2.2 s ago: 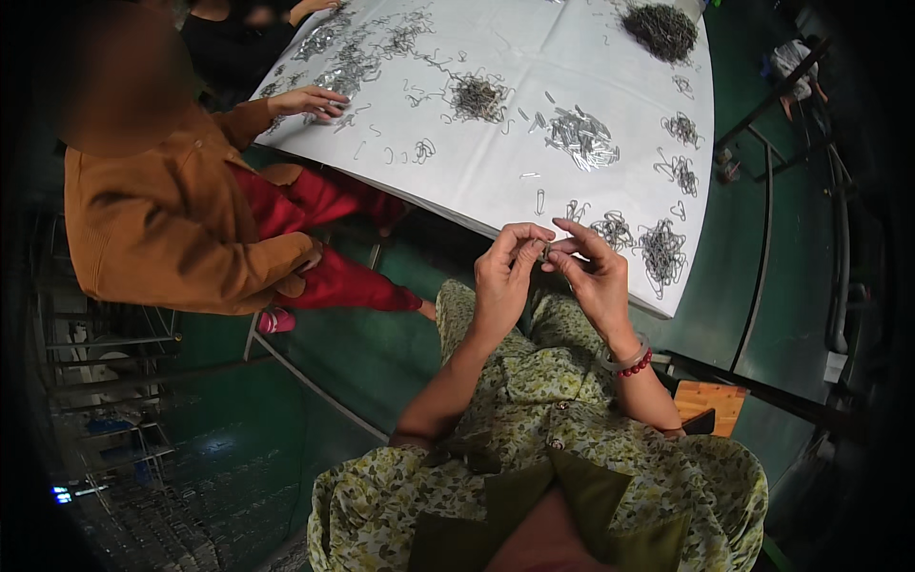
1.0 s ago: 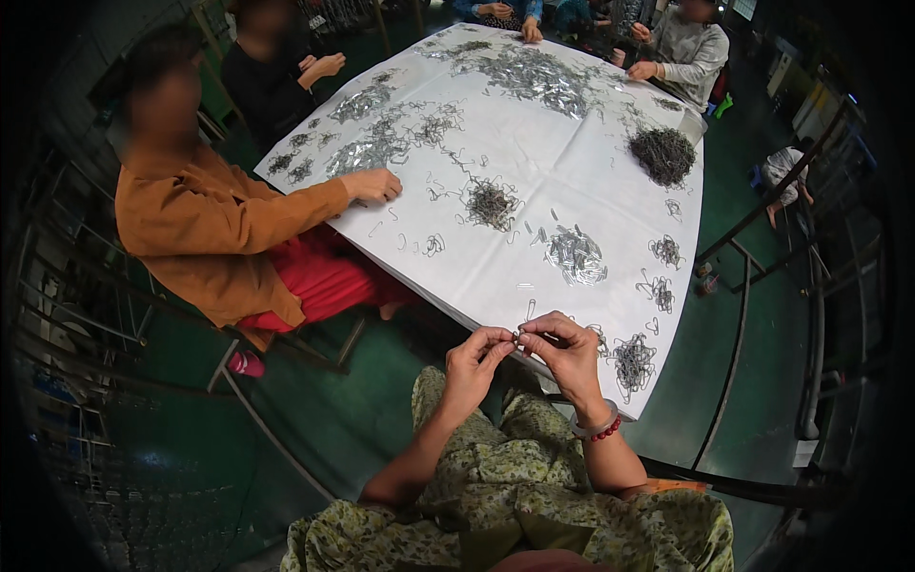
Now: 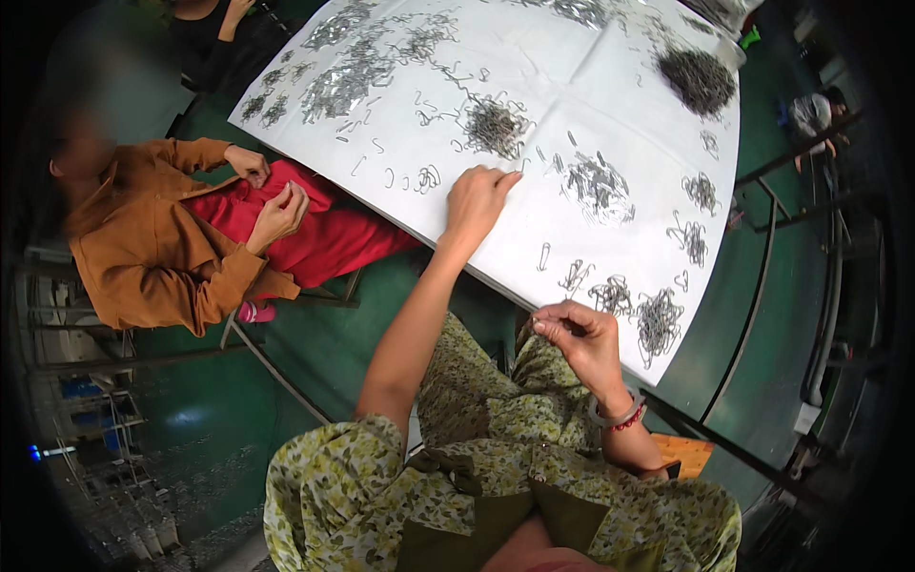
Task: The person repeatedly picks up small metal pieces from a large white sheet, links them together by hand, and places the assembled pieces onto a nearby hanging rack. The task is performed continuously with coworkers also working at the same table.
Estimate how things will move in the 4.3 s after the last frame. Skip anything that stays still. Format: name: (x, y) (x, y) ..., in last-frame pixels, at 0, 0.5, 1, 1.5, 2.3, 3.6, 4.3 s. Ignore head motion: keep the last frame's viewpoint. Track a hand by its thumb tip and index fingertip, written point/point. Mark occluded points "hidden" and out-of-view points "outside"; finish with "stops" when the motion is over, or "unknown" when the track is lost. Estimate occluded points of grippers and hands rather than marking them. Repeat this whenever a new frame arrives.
linked metal hook and clip bunch: (535, 322) (540, 323) (537, 305) (519, 310) (516, 306) (514, 398) (529, 390)
left hand: (513, 186)/(503, 187) (519, 194)/(520, 184) (528, 310)/(529, 300) (511, 304)/(514, 299) (508, 307)/(506, 299) (468, 171)/(467, 166) (469, 147)/(464, 143)
right hand: (538, 326)/(536, 317) (544, 317)/(543, 309) (545, 308)/(541, 296) (607, 250)/(603, 239) (539, 313)/(539, 302) (517, 398)/(518, 391) (531, 392)/(534, 384)

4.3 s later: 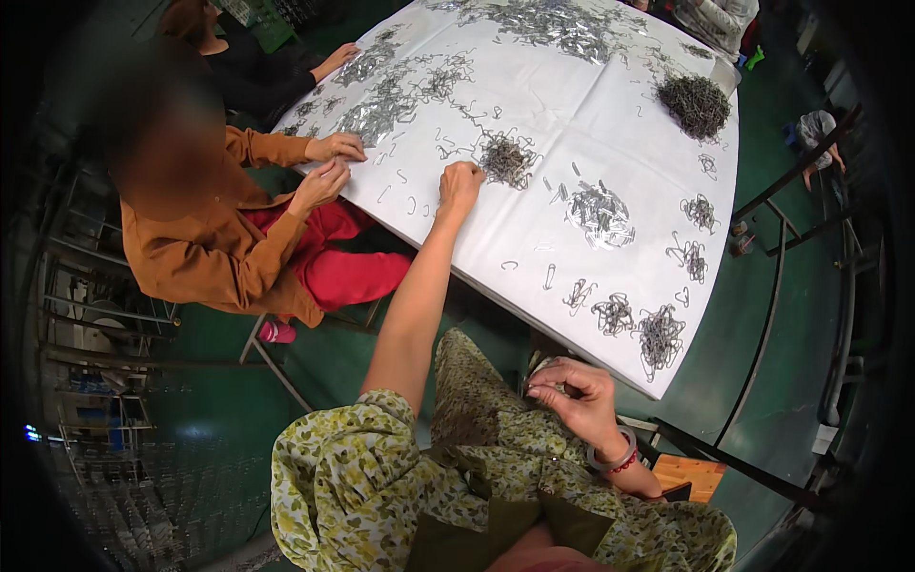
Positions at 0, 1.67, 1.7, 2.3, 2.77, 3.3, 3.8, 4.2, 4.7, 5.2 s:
linked metal hook and clip bunch: (529, 389) (533, 346) (534, 343) (538, 327) (535, 322) (528, 311) (540, 312) (546, 319) (546, 321) (531, 326)
bent wire hook: (485, 173) (526, 298) (529, 305) hidden hidden hidden hidden hidden hidden hidden
small flat metal clip: hidden hidden hidden hidden hidden (595, 228) (593, 246) (550, 314) hidden hidden
left hand: (481, 177)/(477, 174) (518, 299)/(521, 294) (519, 305)/(523, 300) (532, 326)/(531, 318) (526, 323)/(524, 318) (521, 317)/(519, 309) (536, 318)/(534, 307) (540, 322)/(540, 312) (539, 325)/(539, 319) (485, 209)/(480, 228)
right hand: (531, 391)/(533, 384) (536, 357)/(535, 346) (538, 351)/(537, 340) (544, 331)/(543, 313) (592, 240)/(593, 239) (597, 247)/(595, 229) (599, 250)/(595, 244) (555, 319)/(553, 312) (554, 314)/(553, 308) (540, 328)/(539, 312)

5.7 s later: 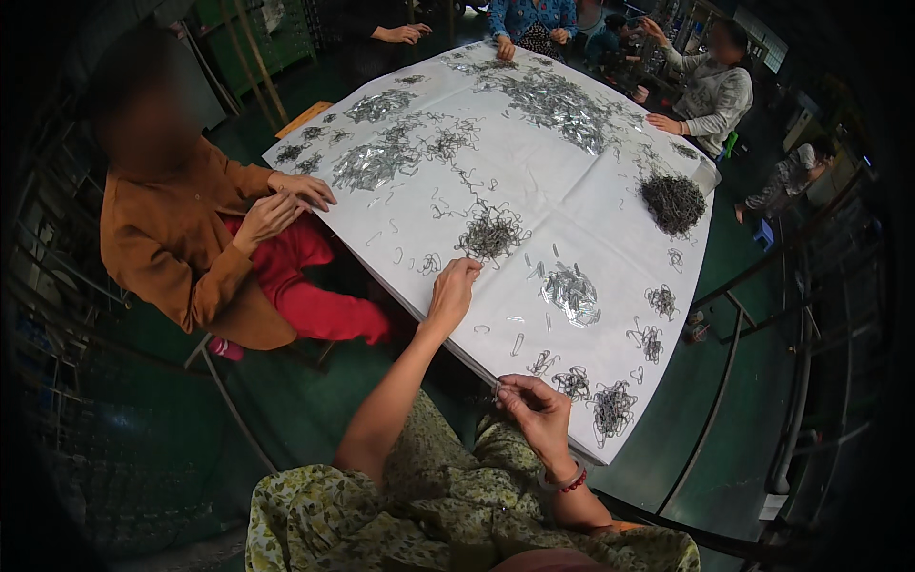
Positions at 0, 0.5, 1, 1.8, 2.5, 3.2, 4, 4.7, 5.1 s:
linked metal hook and clip bunch: (497, 392) (512, 387) (509, 381) (489, 378) (500, 376) (486, 419) (482, 452) (485, 426) (492, 408)
bent wire hook: hidden hidden hidden hidden hidden hidden hidden (446, 245) (469, 275)
left hand: (475, 271)/(474, 270) (497, 373)/(501, 367) (505, 377)/(508, 372) (487, 376)/(487, 370) (491, 381)/(492, 371) (458, 247)/(456, 244) (593, 379)/(596, 375) (443, 245)/(443, 241) (470, 273)/(466, 272)
right hand: (503, 394)/(501, 379) (518, 388)/(521, 372) (516, 389)/(518, 375) (528, 337)/(530, 328) (506, 369)/(505, 366) (487, 419)/(489, 412) (489, 454)/(489, 446) (489, 426)/(490, 419) (500, 411)/(497, 399)

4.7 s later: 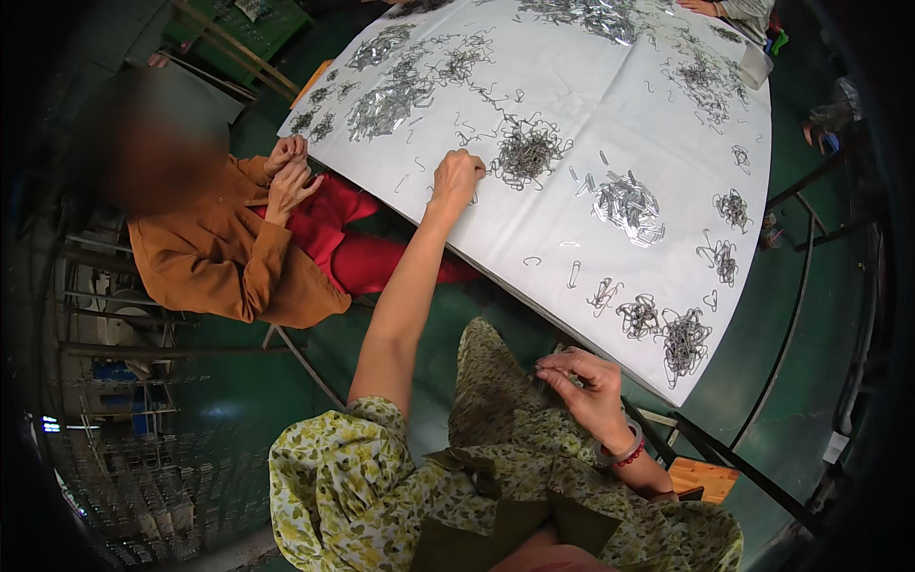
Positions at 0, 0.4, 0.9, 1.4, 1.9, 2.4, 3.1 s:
linked metal hook and clip bunch: (539, 373) (546, 351) (552, 333) (540, 331) (522, 339) (537, 328) (540, 340)
bent wire hook: (483, 170) (509, 200) (547, 323) hidden hidden hidden hidden
left hand: (480, 170)/(479, 166) (508, 198)/(506, 196) (541, 331)/(541, 324) (527, 329)/(524, 322) (512, 327)/(513, 323) (527, 332)/(525, 320) (534, 346)/(530, 338)
right hand: (543, 373)/(544, 365) (555, 354)/(551, 340) (559, 334)/(560, 317) (632, 266)/(629, 254) (648, 235)/(645, 233) (559, 332)/(558, 325) (543, 340)/(541, 332)

